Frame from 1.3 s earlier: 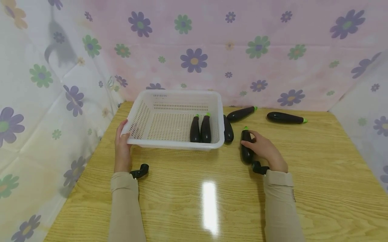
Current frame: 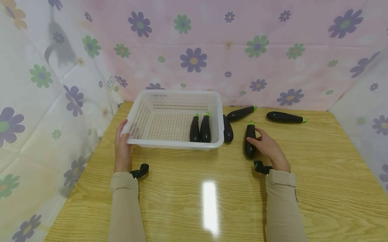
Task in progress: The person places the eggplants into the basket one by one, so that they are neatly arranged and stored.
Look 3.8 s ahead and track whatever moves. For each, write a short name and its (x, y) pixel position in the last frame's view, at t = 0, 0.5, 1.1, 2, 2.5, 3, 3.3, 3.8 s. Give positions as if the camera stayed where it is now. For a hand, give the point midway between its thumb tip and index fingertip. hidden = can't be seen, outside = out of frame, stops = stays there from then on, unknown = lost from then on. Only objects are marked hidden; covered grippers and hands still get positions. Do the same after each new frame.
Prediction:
dark purple eggplant with green stem: (250, 141) (252, 136) (252, 130) (247, 121) (239, 122) (229, 125) (230, 125) (230, 121)
right hand: (256, 133) (259, 129) (259, 123) (255, 116) (248, 115) (237, 119) (235, 122) (234, 122)

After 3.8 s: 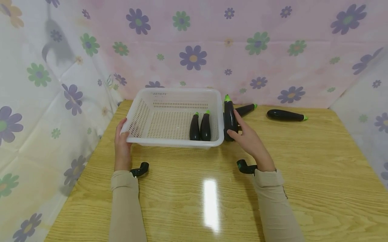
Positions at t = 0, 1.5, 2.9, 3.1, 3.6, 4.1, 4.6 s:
dark purple eggplant with green stem: (230, 120) (214, 111) (189, 114) (186, 114) (186, 117) (185, 120) (185, 121)
right hand: (234, 120) (211, 119) (187, 124) (185, 124) stops

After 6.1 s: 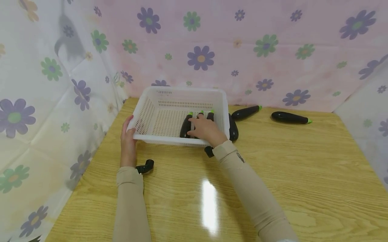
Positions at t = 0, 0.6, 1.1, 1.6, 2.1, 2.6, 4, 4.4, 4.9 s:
right hand: (191, 126) (190, 124) (196, 127) (205, 125) (208, 126) (213, 123) (236, 118) (239, 121) (239, 125)

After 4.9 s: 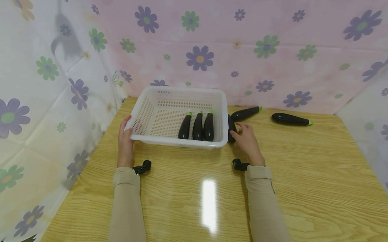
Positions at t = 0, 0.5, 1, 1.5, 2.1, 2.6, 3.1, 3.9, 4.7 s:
dark purple eggplant with green stem: (232, 129) (231, 131) (234, 121) (239, 111) (242, 107) (233, 109) (227, 114) (218, 114) (214, 116)
right hand: (238, 126) (233, 128) (241, 124) (248, 115) (252, 111) (247, 111) (242, 111) (234, 112) (224, 114)

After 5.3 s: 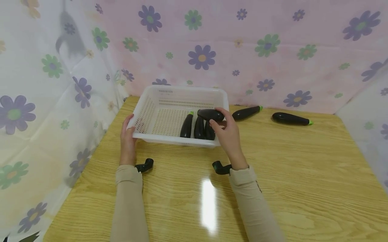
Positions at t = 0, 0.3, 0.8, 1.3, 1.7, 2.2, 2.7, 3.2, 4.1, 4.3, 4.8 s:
dark purple eggplant with green stem: (210, 115) (205, 116) (192, 115) (179, 120) (174, 124) (173, 127) (178, 125) stops
right hand: (217, 114) (210, 115) (196, 113) (180, 118) (172, 124) (168, 129) (171, 131) (174, 131) (174, 124) (176, 128) (189, 129)

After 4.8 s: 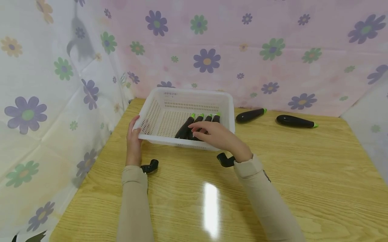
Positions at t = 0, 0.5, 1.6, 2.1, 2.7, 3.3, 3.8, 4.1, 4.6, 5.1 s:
right hand: (194, 131) (214, 123) (241, 114) (246, 117) (242, 118) (248, 120) (247, 114) (246, 110) (250, 111) (250, 117)

